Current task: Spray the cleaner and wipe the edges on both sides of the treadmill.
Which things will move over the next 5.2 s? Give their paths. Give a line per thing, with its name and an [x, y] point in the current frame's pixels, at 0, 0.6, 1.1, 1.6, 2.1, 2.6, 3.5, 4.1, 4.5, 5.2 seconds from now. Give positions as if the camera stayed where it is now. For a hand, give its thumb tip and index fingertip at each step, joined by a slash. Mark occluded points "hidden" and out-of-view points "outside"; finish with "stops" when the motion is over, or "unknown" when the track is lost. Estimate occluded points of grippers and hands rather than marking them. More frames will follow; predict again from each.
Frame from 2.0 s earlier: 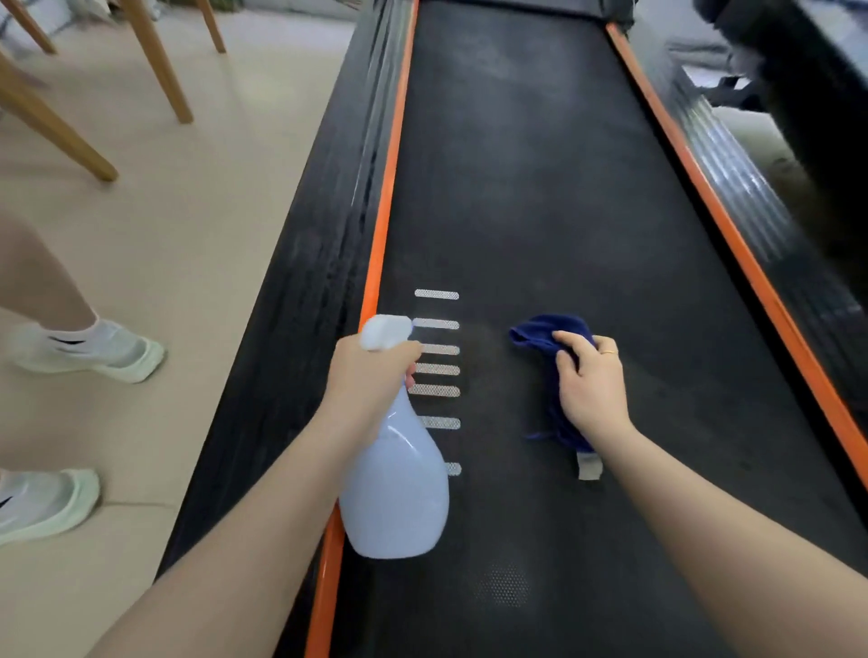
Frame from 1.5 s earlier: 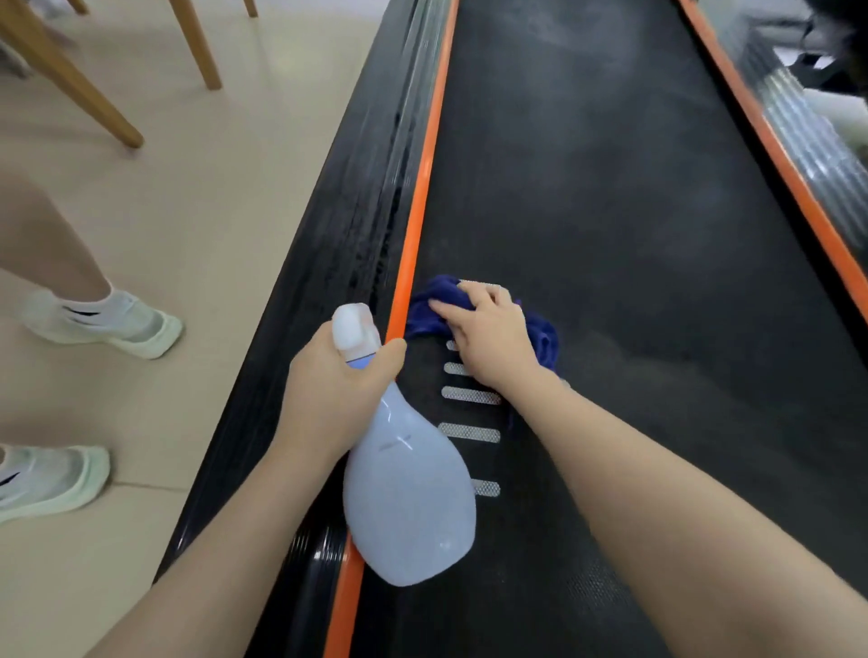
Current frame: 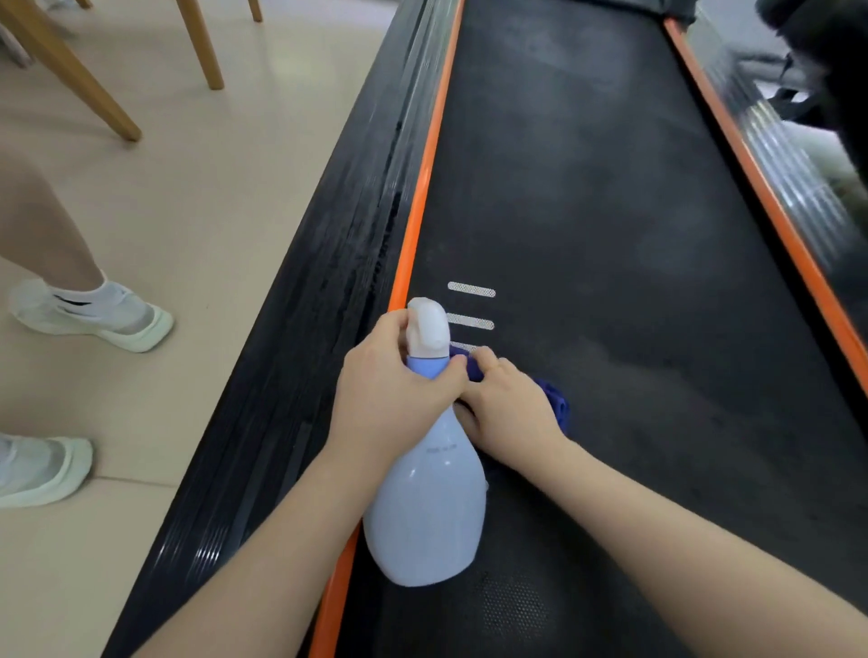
pale blue spray bottle: [429, 464] [421, 460] [416, 474] [405, 472] [426, 472] [491, 475] [508, 480] [514, 495] [527, 508] [594, 581]
dark blue cloth: [515, 387] [568, 348] [475, 369] [472, 378] [518, 400] [610, 350] [632, 364] [652, 472] [684, 424] [754, 448]
left hand: [456, 354]/[436, 324] [443, 346]/[436, 350] [416, 362]/[406, 368] [398, 364]/[389, 367] [441, 358]/[435, 350] [563, 351]/[546, 327] [563, 369]/[538, 373] [565, 396]/[551, 379] [591, 422]/[563, 402] [644, 480]/[626, 471]
right hand: [451, 399]/[445, 381] [537, 322]/[536, 304] [430, 375]/[416, 356] [426, 388]/[404, 378] [497, 399]/[471, 385] [583, 337]/[570, 321] [601, 347]/[594, 331] [619, 467]/[602, 438] [681, 389]/[663, 369] [760, 407]/[730, 381]

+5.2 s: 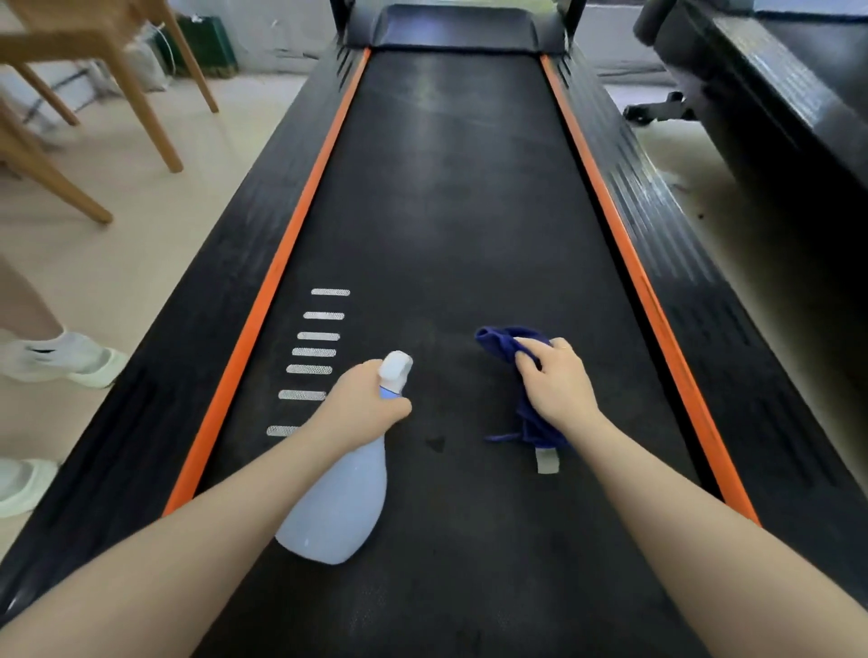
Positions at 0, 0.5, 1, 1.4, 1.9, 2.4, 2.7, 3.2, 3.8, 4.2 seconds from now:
pale blue spray bottle: [353, 475] [320, 413] [316, 409] [317, 403] [330, 411] [375, 409] [391, 415] [440, 412] [503, 427] [501, 421]
dark blue cloth: [529, 380] [423, 385] [428, 354] [417, 360] [473, 329] [509, 352] [518, 348] [569, 357] [625, 416] [622, 411]
left hand: [399, 402]/[381, 396] [348, 344]/[356, 337] [342, 340]/[354, 322] [347, 338]/[363, 330] [370, 346]/[372, 347] [417, 338]/[399, 349] [432, 341]/[429, 336] [469, 338]/[471, 333] [539, 351]/[543, 336] [542, 350]/[524, 348]
right hand: [523, 346]/[509, 331] [387, 389]/[381, 380] [405, 354]/[393, 346] [383, 358]/[378, 356] [448, 318]/[440, 306] [486, 342]/[476, 327] [499, 336]/[482, 315] [551, 350]/[544, 328] [615, 415]/[591, 391] [611, 412]/[592, 388]

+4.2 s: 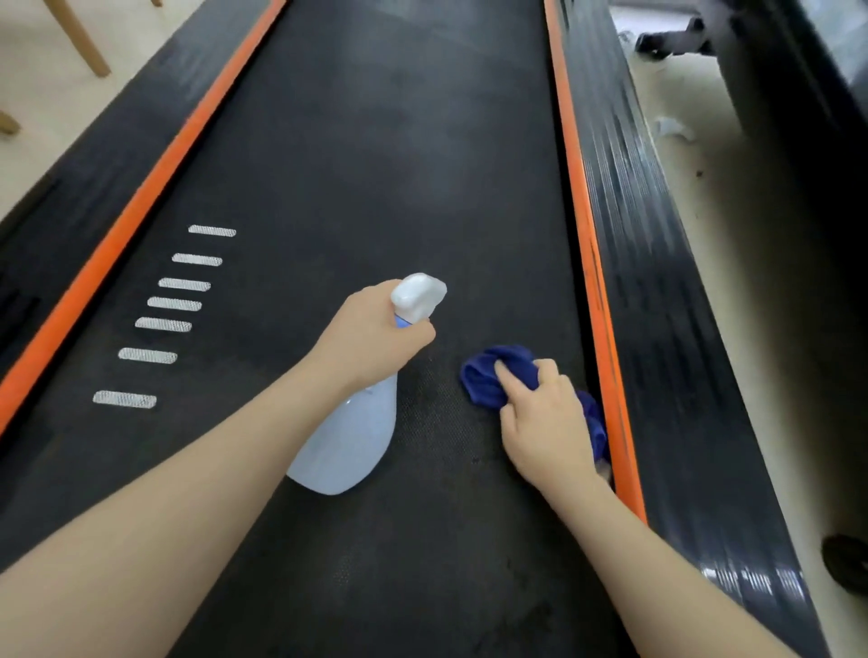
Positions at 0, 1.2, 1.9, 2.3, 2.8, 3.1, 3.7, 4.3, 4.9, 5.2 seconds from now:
pale blue spray bottle: [365, 406] [265, 472] outside outside outside outside outside outside outside outside
dark blue cloth: [532, 397] [443, 405] [320, 454] [290, 470] [163, 440] [170, 358] [166, 351] [172, 333] [150, 424] [162, 416]
left hand: [422, 322]/[412, 317] [298, 376]/[302, 369] outside [74, 534]/[95, 528] outside outside outside outside outside outside
right hand: [516, 399]/[505, 367] [411, 416]/[398, 392] [315, 415]/[292, 405] [286, 423]/[275, 400] [135, 431]/[134, 391] [121, 349]/[125, 326] [125, 355]/[113, 336] [131, 329]/[128, 308] [95, 445]/[97, 429] [113, 419]/[115, 395]

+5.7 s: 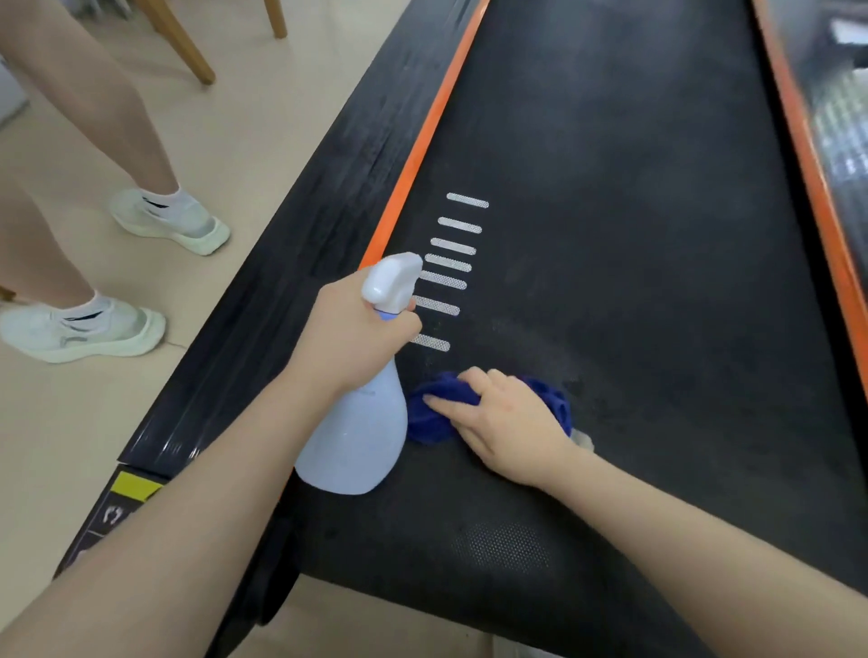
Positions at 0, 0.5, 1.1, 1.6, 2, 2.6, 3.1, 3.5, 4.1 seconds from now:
pale blue spray bottle: [364, 399] [391, 403] [382, 398] [373, 394] [361, 396] [352, 405] [386, 423] [428, 436] [489, 417]
dark blue cloth: [488, 408] [535, 367] [567, 362] [515, 317] [474, 344] [520, 411] [586, 376] [605, 393] [609, 392]
left hand: [405, 311]/[402, 296] [452, 321]/[441, 304] [435, 311]/[421, 299] [417, 311]/[413, 292] [393, 308]/[399, 277] [377, 324]/[388, 287] [439, 347]/[450, 317] [507, 366]/[493, 352] [560, 339]/[561, 289]
right hand: [455, 416]/[432, 397] [508, 356]/[489, 340] [540, 351]/[528, 329] [483, 305]/[470, 284] [440, 339]/[426, 326] [494, 410]/[466, 396] [561, 351]/[548, 330] [577, 372]/[557, 348] [579, 381]/[558, 356]

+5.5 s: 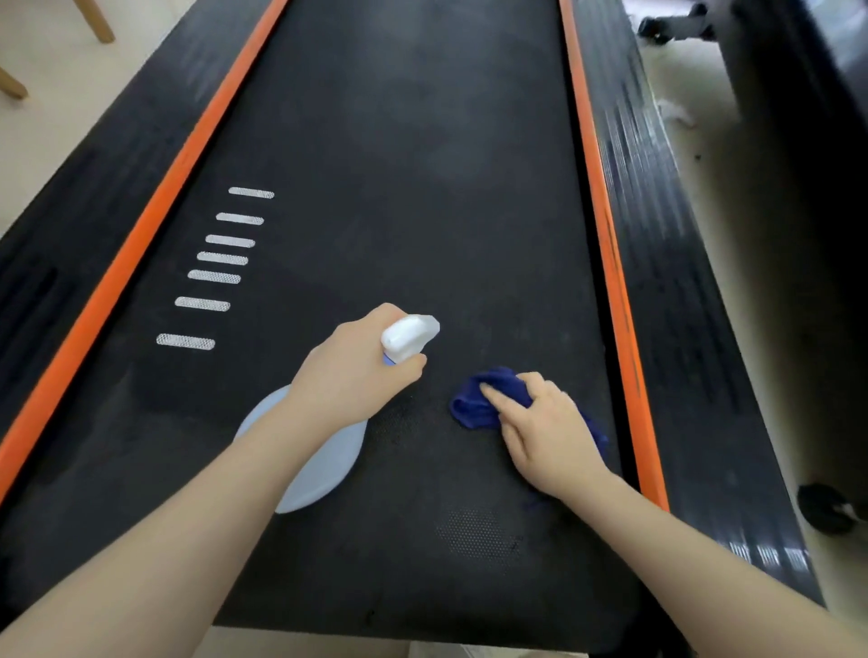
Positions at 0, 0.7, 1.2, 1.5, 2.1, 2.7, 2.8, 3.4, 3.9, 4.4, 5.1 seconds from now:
pale blue spray bottle: [330, 434] [296, 482] [448, 495] [415, 468] [325, 422] [320, 416] [328, 414] [428, 384] [426, 378] [372, 405] outside
dark blue cloth: [523, 414] [556, 365] [672, 391] [618, 404] [463, 395] [461, 400] [505, 368] [563, 395] [577, 373] [547, 387] [224, 447]
left hand: [417, 351]/[414, 331] [381, 416]/[388, 399] [543, 439]/[531, 383] [491, 373]/[460, 313] [377, 322]/[353, 259] [369, 319]/[358, 269] [382, 314]/[370, 262] [488, 295]/[474, 240] [476, 289]/[466, 246] [396, 333]/[400, 275] outside
right hand: [506, 414]/[490, 385] [544, 343]/[535, 316] [689, 352]/[673, 319] [615, 370]/[619, 338] [425, 398]/[407, 370] [433, 400]/[415, 376] [480, 353]/[470, 333] [549, 384]/[549, 365] [566, 358]/[572, 344] [519, 365]/[533, 335] [184, 437]/[166, 413]

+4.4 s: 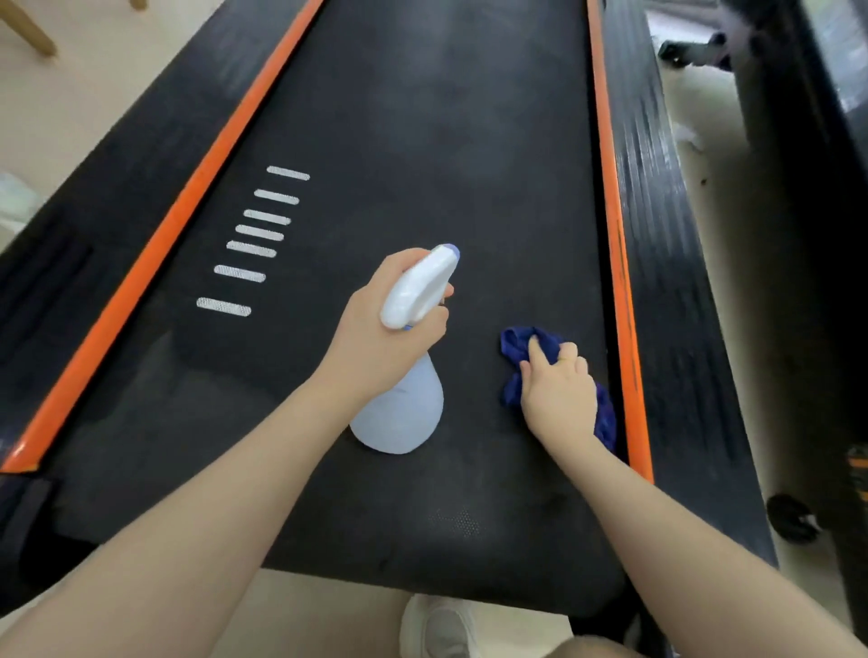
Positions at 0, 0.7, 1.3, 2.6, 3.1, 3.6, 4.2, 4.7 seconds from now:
pale blue spray bottle: [406, 376] [8, 508] [38, 543] outside outside [24, 585] [32, 574] [5, 580]
dark blue cloth: [552, 380] [253, 407] [222, 413] [623, 555] [449, 524] [258, 460] [210, 379] [180, 450]
left hand: [432, 313]/[441, 262] [57, 386]/[46, 339] [75, 432]/[66, 384] [458, 606]/[460, 591] [226, 580]/[216, 561] [50, 468]/[56, 452] [40, 459]/[31, 462] outside/[35, 450]
right hand: [528, 357]/[543, 331] [217, 394]/[200, 372] [175, 420]/[139, 396] [650, 530]/[616, 489] [457, 474]/[437, 444] [227, 478]/[201, 456] [170, 384]/[151, 357] [127, 474]/[108, 464]

